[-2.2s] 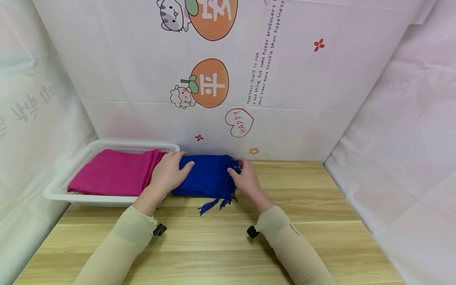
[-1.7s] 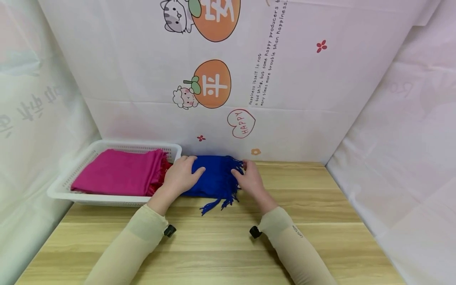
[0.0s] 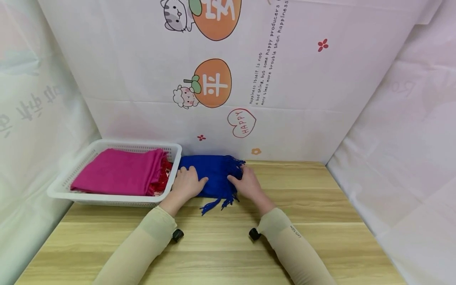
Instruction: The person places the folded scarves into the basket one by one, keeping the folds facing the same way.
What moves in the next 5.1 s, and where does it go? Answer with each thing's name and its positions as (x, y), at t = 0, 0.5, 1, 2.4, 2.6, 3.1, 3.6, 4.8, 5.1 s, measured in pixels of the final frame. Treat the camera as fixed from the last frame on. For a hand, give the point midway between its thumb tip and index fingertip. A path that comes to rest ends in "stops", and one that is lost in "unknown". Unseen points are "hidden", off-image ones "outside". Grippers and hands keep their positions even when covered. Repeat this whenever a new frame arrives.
folded blue fringed scarf: (209, 176) (209, 176) (210, 176) (217, 184) stops
left hand: (204, 174) (199, 173) (199, 174) (204, 189) (204, 189) (204, 189) (201, 180) (198, 173) (199, 172)
right hand: (240, 171) (237, 173) (236, 174) (245, 184) (245, 183) (246, 177) (241, 184) (243, 177) (243, 174)

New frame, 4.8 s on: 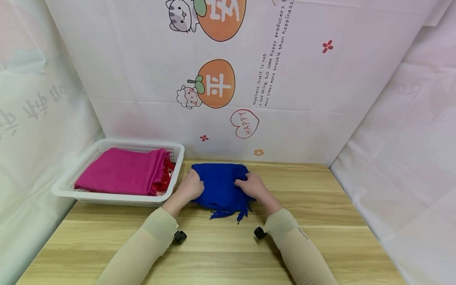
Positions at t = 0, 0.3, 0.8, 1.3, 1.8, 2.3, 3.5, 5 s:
folded blue fringed scarf: (220, 185) (221, 185) (221, 184) (221, 181) (220, 178) (216, 175) (194, 168) (161, 162)
left hand: (201, 174) (201, 172) (202, 170) (202, 168) (202, 165) (198, 162) (173, 154) (141, 147)
right hand: (245, 178) (245, 175) (246, 172) (244, 174) (244, 172) (243, 171) (223, 165) (191, 159)

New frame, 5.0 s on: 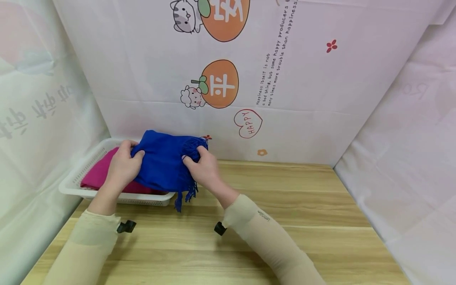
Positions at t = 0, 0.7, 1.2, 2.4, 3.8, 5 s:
folded blue fringed scarf: (165, 162) (152, 160) (143, 159) (130, 160) (125, 164) (128, 167)
left hand: (145, 146) (132, 146) (123, 144) (106, 145) (100, 150) (98, 161)
right hand: (194, 159) (181, 158) (171, 154) (157, 156) (150, 154) (157, 158)

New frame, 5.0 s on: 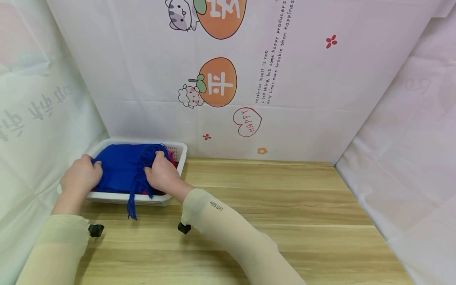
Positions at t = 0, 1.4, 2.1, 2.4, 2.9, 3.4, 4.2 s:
left hand: (96, 162) (122, 157) (125, 160) (126, 160) (125, 161) (127, 160) (128, 162)
right hand: (156, 158) (133, 170) (145, 175) (146, 175) (149, 175) stops

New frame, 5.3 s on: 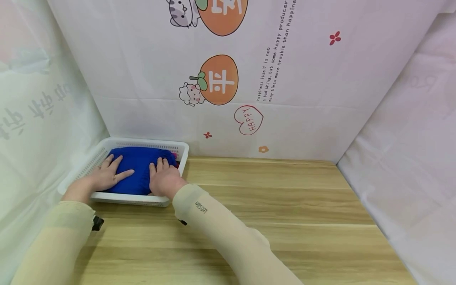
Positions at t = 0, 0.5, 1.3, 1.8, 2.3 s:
right hand: (153, 178) (153, 176) (148, 175) (151, 172) (163, 170)

